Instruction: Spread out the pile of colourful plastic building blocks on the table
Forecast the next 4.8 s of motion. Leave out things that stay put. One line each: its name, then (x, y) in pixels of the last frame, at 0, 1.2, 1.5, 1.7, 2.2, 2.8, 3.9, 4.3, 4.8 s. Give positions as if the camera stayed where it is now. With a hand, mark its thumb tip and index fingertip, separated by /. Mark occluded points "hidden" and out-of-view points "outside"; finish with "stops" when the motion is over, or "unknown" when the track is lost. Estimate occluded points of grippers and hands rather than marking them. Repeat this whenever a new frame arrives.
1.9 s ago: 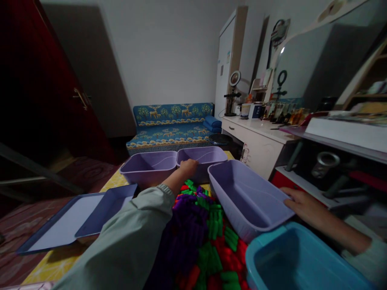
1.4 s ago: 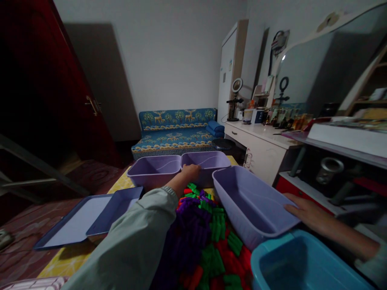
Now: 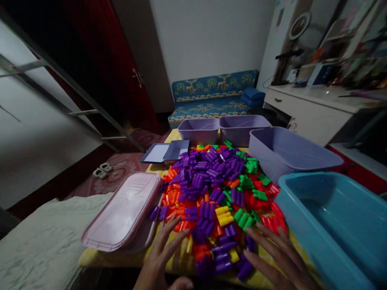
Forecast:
left hand: (191, 278)/(188, 233) (219, 222)/(223, 193) (225, 192)/(225, 163) (229, 179)/(225, 155) (223, 171)/(230, 149) (186, 178)/(177, 168) (210, 175)/(201, 159) (226, 172)/(224, 150) (215, 165)/(225, 161)
right hand: (250, 286)/(239, 255) (239, 212)/(221, 196) (238, 182)/(223, 167) (236, 175)/(226, 158) (232, 166)/(234, 149) (240, 184)/(251, 172) (227, 168)/(233, 157) (232, 165)/(238, 154) (233, 165)/(237, 157)

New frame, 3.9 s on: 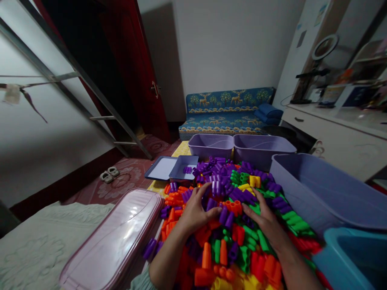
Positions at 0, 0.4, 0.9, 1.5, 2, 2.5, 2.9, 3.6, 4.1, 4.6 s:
pile of colourful plastic blocks: (227, 222) (227, 220) (227, 214) (228, 214) (228, 215) (228, 210) (229, 211) (228, 228) (227, 229) (226, 225)
left hand: (222, 210)/(211, 184) (245, 211)/(241, 180) (229, 196)/(241, 192) (214, 175)/(211, 165) (224, 203)/(225, 187) (193, 168)/(192, 165) (194, 166)/(192, 165) (199, 207)/(201, 191) (181, 219)/(175, 208) (208, 206)/(199, 187)
right hand: (244, 202)/(249, 187) (251, 201)/(258, 185) (252, 199)/(256, 188) (251, 199)/(255, 189) (251, 200)/(256, 190) (251, 200)/(255, 190) (251, 200)/(256, 190) (250, 200)/(256, 189) (258, 203)/(270, 202) unknown

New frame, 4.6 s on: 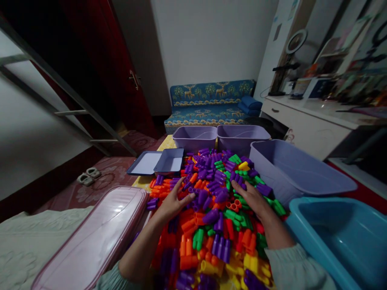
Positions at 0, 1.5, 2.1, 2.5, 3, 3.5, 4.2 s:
left hand: (194, 194)/(185, 178) (191, 204)/(187, 181) (201, 279)/(190, 236) (208, 248)/(210, 207) (196, 186)/(196, 160) outside (218, 270)/(229, 249)

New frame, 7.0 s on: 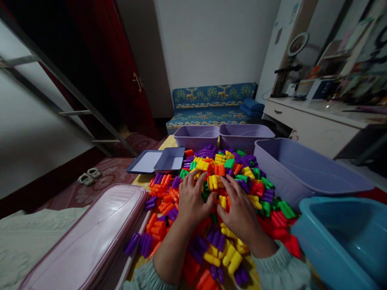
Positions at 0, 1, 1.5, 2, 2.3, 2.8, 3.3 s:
pile of colourful plastic blocks: (215, 209) (214, 209) (215, 208) (214, 208) (215, 209) (219, 201) (220, 201)
left hand: (211, 193)/(208, 174) (203, 184)/(192, 173) (215, 182)/(204, 171) (223, 170)/(221, 166) (219, 160)/(211, 169) (215, 148)/(211, 147) (221, 150)/(211, 158)
right hand: (222, 200)/(221, 177) (239, 181)/(249, 174) (231, 180)/(235, 166) (228, 169)/(233, 148) (234, 167)/(235, 153) (233, 174)/(233, 168) (233, 173)/(232, 170)

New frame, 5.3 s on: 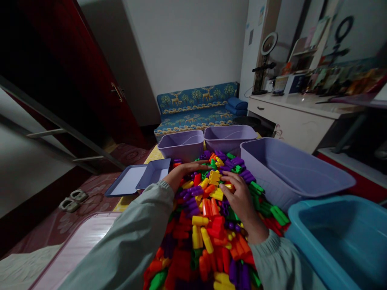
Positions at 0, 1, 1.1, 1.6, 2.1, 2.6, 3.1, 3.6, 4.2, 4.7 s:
pile of colourful plastic blocks: (210, 213) (203, 224) (203, 225) (203, 227) (205, 228) (204, 227) (205, 225) (203, 229) (202, 233) (201, 236)
right hand: (222, 184)/(221, 180) (222, 184)/(221, 182) (222, 184)/(220, 182) (236, 178)/(239, 181) (220, 183)/(223, 180) (217, 188)/(217, 169) (220, 183)/(219, 177) (218, 189)/(217, 182) (220, 234)/(220, 195) (201, 194)/(205, 175)

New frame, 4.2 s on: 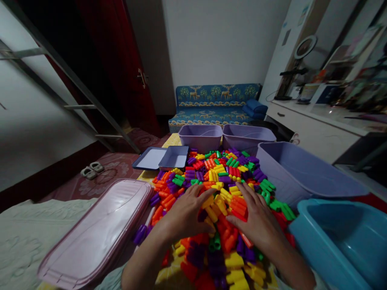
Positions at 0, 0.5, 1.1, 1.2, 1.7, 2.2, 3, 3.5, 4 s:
left hand: (213, 229)/(218, 189) (216, 187)/(218, 165) (201, 282)/(221, 239) outside/(224, 249) outside/(223, 278) outside/(237, 285) (209, 182)/(214, 168) (210, 185)/(209, 173) (211, 187)/(211, 181)
right hand: (230, 213)/(235, 182) (221, 177)/(224, 163) (251, 280)/(234, 236) (249, 285)/(232, 239) (250, 278)/(232, 247) (237, 270)/(218, 252) (222, 181)/(223, 164) (254, 184)/(259, 175) (237, 165)/(234, 152)

